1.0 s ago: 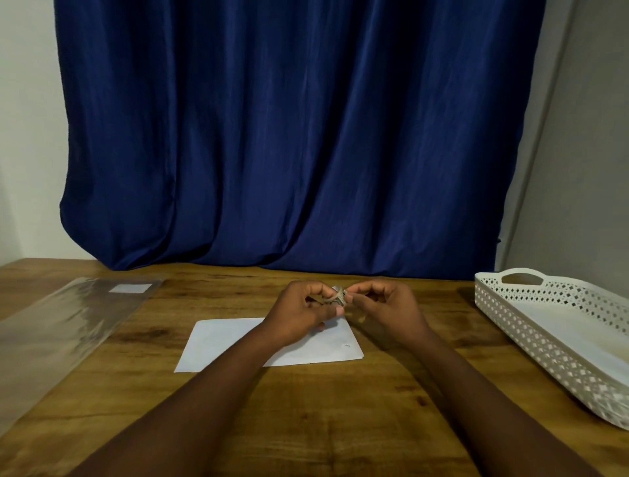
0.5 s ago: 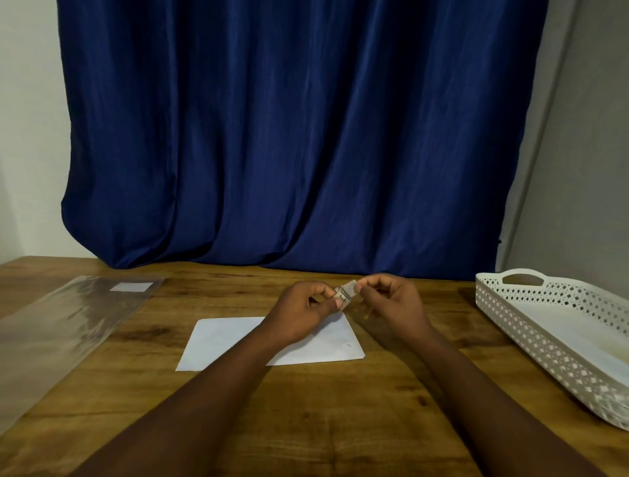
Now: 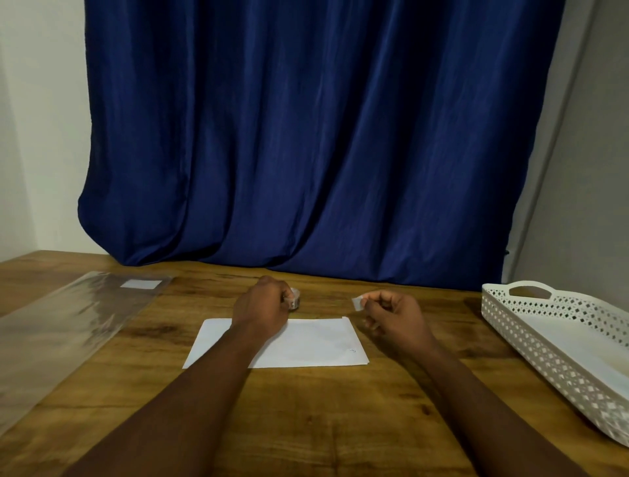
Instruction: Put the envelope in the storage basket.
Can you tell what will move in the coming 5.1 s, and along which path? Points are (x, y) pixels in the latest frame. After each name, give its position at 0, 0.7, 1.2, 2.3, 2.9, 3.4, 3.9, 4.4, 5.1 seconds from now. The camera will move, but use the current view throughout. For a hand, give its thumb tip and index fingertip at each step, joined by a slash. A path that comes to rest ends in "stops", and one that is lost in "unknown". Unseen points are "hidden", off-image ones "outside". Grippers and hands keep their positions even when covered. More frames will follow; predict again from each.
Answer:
white envelope: (278, 342) (278, 342) (278, 342) (278, 342) (278, 342) (278, 342) (278, 342) (297, 346) (323, 266)
postage stamp: (358, 304) (351, 314) (333, 323) (339, 329) (339, 329) (340, 329) (339, 331) (365, 341) (372, 316)
left hand: (285, 299)/(290, 295) (351, 352)/(340, 318) (347, 355)/(333, 307) (348, 353)/(339, 326) (350, 352)/(340, 327) (349, 352)/(339, 335) (344, 354)/(337, 307) (363, 352)/(368, 296) (326, 271)/(314, 261)
right hand: (363, 300)/(357, 301) (354, 315)/(348, 315) (337, 324)/(333, 321) (351, 329)/(341, 328) (348, 332)/(335, 325) (355, 337)/(338, 332) (355, 316)/(354, 304) (346, 333)/(348, 330) (365, 298)/(365, 300)

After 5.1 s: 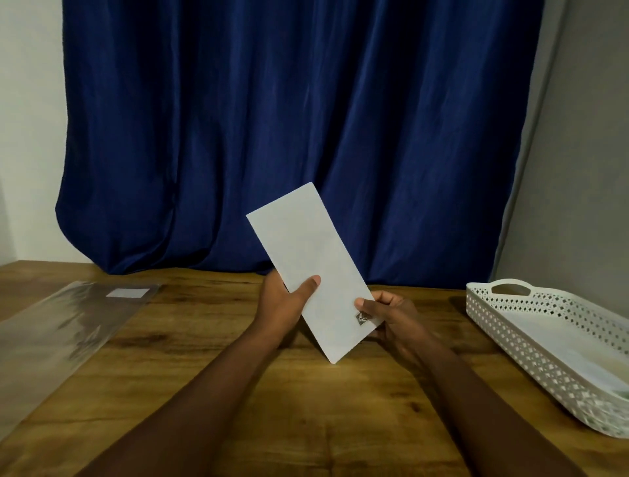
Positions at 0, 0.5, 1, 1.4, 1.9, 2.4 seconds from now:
white envelope: (313, 270) (400, 245) (580, 332) (570, 350) stops
postage stamp: (362, 318) (463, 291) outside outside outside hidden
left hand: (317, 275)/(304, 265) (361, 330)/(351, 303) (366, 368)/(363, 335) (358, 364)/(363, 335) (291, 311)/(274, 274) (287, 313)/(285, 307)
right hand: (355, 301)/(355, 302) (441, 259)/(439, 259) (622, 344)/outside (529, 295)/(547, 276) (308, 329)/(328, 312) (311, 330)/(324, 312)

